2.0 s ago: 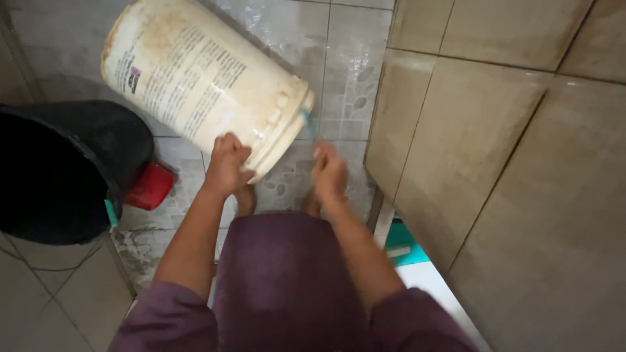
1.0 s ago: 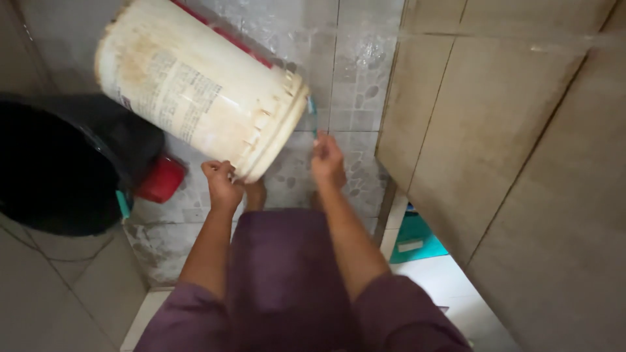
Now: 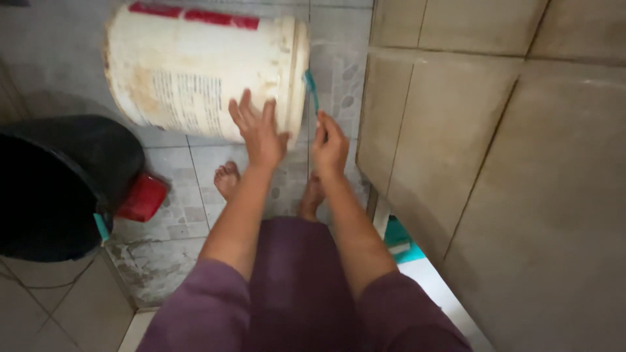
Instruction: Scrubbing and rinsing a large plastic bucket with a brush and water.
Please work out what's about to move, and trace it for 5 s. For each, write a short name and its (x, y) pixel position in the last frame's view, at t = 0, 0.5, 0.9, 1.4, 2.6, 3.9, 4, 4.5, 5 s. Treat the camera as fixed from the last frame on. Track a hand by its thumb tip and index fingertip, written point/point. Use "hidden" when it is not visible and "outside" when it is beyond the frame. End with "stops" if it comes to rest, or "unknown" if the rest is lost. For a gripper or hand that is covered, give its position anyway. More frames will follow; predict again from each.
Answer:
white paint bucket with red label: (208, 73) (209, 72) (210, 79) (213, 81) (205, 51) (215, 57) (215, 60) (214, 63) (212, 66)
teal toothbrush: (316, 101) (309, 140) (315, 119) (325, 108) (334, 95) (318, 87) (315, 115) (303, 76) (306, 81)
left hand: (290, 136)/(274, 102) (282, 147)/(273, 120) (264, 175)/(259, 150) (278, 150)/(268, 139) (276, 100)/(260, 75) (275, 118)/(281, 96) (271, 120)/(281, 97) (269, 125)/(283, 99) (263, 130)/(281, 99)
right hand: (323, 123)/(323, 111) (319, 163)/(317, 150) (321, 141)/(320, 132) (328, 128)/(329, 117) (336, 114)/(339, 101) (317, 111)/(321, 98) (314, 142)/(318, 130) (301, 101)/(306, 89) (303, 107)/(306, 94)

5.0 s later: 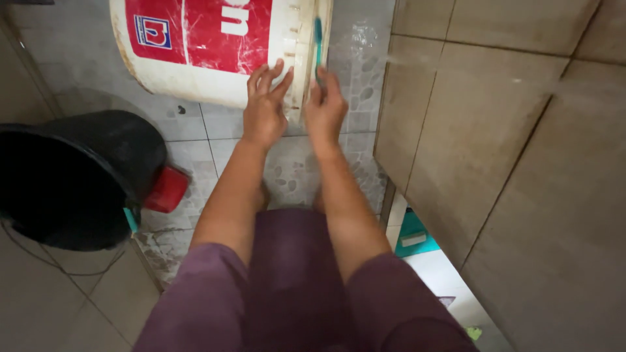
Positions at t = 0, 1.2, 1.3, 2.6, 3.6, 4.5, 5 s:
white paint bucket with red label: (221, 37) (246, 24) (246, 21) (256, 60) (235, 46) (240, 67) (236, 72)
teal toothbrush: (319, 55) (335, 118) (335, 121) (344, 91) (330, 79) (326, 83) (328, 137)
left hand: (274, 107)/(292, 73) (313, 63)/(321, 36) (316, 60)/(323, 36) (312, 132)/(308, 133) (317, 84)/(303, 71) (302, 141)/(296, 129) (308, 136)/(295, 126)
right hand: (315, 83)/(319, 69) (332, 137)/(338, 126) (335, 139)/(339, 127) (341, 114)/(345, 103) (332, 107)/(333, 92) (326, 106)/(328, 97) (332, 155)/(334, 143)

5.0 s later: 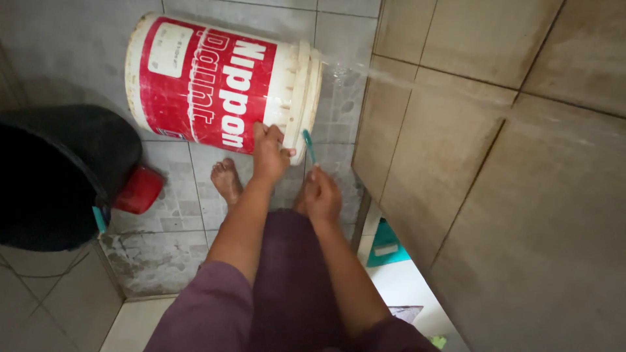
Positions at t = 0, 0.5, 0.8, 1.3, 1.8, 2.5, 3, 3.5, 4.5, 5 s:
white paint bucket with red label: (223, 86) (224, 94) (224, 87) (224, 73) (224, 64) (219, 65) (243, 67) (248, 77) stops
teal toothbrush: (312, 155) (317, 145) (313, 159) (314, 155) (315, 135) (322, 172) (340, 134) (332, 122) (329, 125) (340, 116)
left hand: (292, 152)/(280, 142) (291, 157)/(279, 148) (289, 137)/(284, 131) (299, 90)/(294, 87) (295, 80)/(292, 74) (306, 88)/(287, 80) (304, 130)/(295, 126) (316, 127)/(309, 87) (296, 123)/(302, 87) (293, 125)/(300, 91)
right hand: (315, 174)/(317, 162) (322, 164)/(322, 156) (319, 184)/(320, 170) (317, 175)/(317, 163) (319, 158)/(319, 146) (325, 188)/(328, 180) (336, 153)/(342, 141) (331, 144)/(333, 134) (343, 144)/(336, 133) (344, 136)/(345, 126)

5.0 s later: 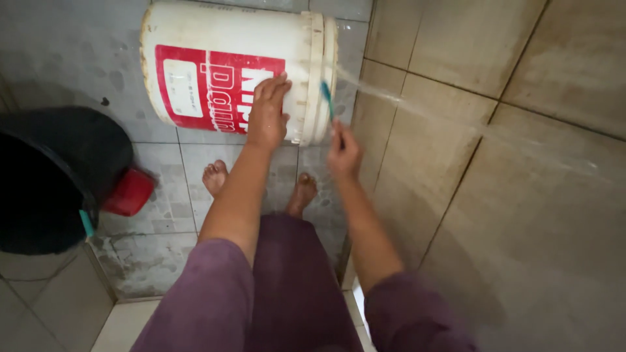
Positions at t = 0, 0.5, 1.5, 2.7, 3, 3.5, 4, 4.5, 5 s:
white paint bucket with red label: (238, 68) (235, 69) (238, 61) (233, 81) (235, 81) (235, 83) (234, 82) (233, 81) (232, 75)
teal toothbrush: (332, 110) (323, 101) (346, 74) (301, 124) (321, 107) (318, 121) (316, 106) (334, 63) (333, 83)
left hand: (284, 119)/(290, 84) (283, 118)/(289, 84) (283, 119)/(291, 85) (295, 122)/(293, 117) (291, 123)/(294, 116) (290, 128)/(293, 123) (302, 121)/(295, 112) (301, 114)/(290, 111) (304, 100)/(293, 94)
right hand: (335, 130)/(337, 120) (324, 119)/(326, 111) (353, 90)/(354, 90) (305, 142)/(305, 134) (320, 126)/(323, 118) (321, 139)/(322, 130) (327, 126)/(324, 114) (341, 81)/(342, 75) (339, 103)/(339, 98)

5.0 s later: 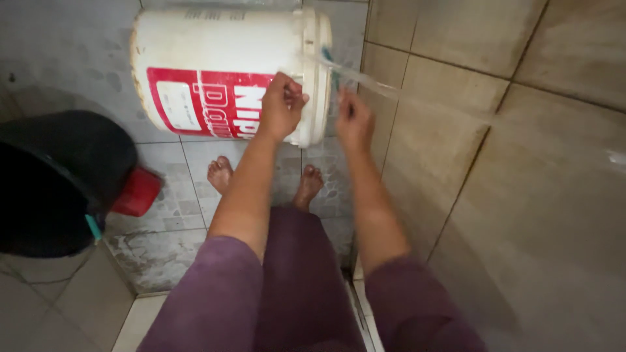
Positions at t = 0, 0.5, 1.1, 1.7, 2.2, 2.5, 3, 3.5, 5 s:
white paint bucket with red label: (231, 74) (222, 55) (233, 62) (190, 66) (193, 75) (189, 74) (196, 82) (195, 103) (235, 71)
teal toothbrush: (335, 75) (329, 127) (342, 95) (316, 74) (310, 54) (301, 125) (297, 58) (294, 82) (305, 100)
left hand: (306, 95)/(295, 90) (302, 63)/(294, 54) (319, 82)/(291, 61) (275, 97)/(262, 88) (275, 123)/(263, 111) (271, 125)/(258, 112) (272, 144)/(260, 132) (264, 176)/(255, 166) (193, 134)/(168, 126)
right hand: (343, 96)/(343, 91) (336, 147)/(336, 137) (348, 115)/(349, 107) (326, 93)/(324, 81) (319, 72)/(318, 61) (309, 136)/(308, 128) (303, 76)/(302, 73) (297, 93)/(300, 94) (300, 129)/(302, 113)

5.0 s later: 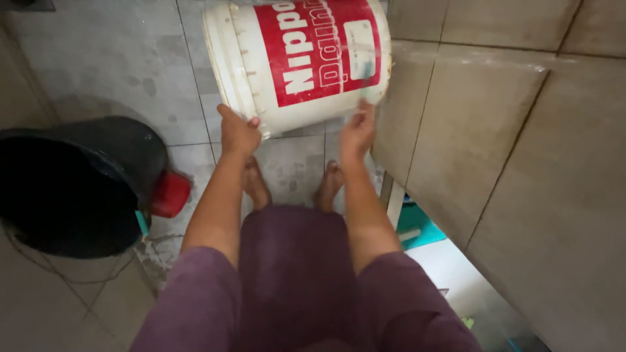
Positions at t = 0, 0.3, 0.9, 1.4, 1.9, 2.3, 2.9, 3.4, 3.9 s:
white paint bucket with red label: (298, 59) (299, 64) (305, 60) (314, 56) (313, 50) (313, 54) (308, 61) (309, 60) (309, 73)
teal toothbrush: (365, 86) (316, 95) (395, 60) (357, 35) (330, 81) (359, 42) (319, 118) (385, 51) (367, 81)
left hand: (255, 121)/(231, 113) (259, 115)/(232, 109) (247, 95)/(204, 96) (256, 94)/(247, 97) (294, 120)/(268, 121) (301, 118)/(273, 122) (268, 99)/(248, 94) (247, 102)/(236, 107) (281, 127)/(257, 133)
right hand: (358, 115)/(361, 100) (327, 118)/(325, 104) (382, 82)/(382, 76) (366, 60)/(361, 52) (357, 98)/(351, 83) (369, 70)/(366, 56) (350, 122)/(336, 113) (377, 78)/(376, 62) (372, 108)/(370, 98)

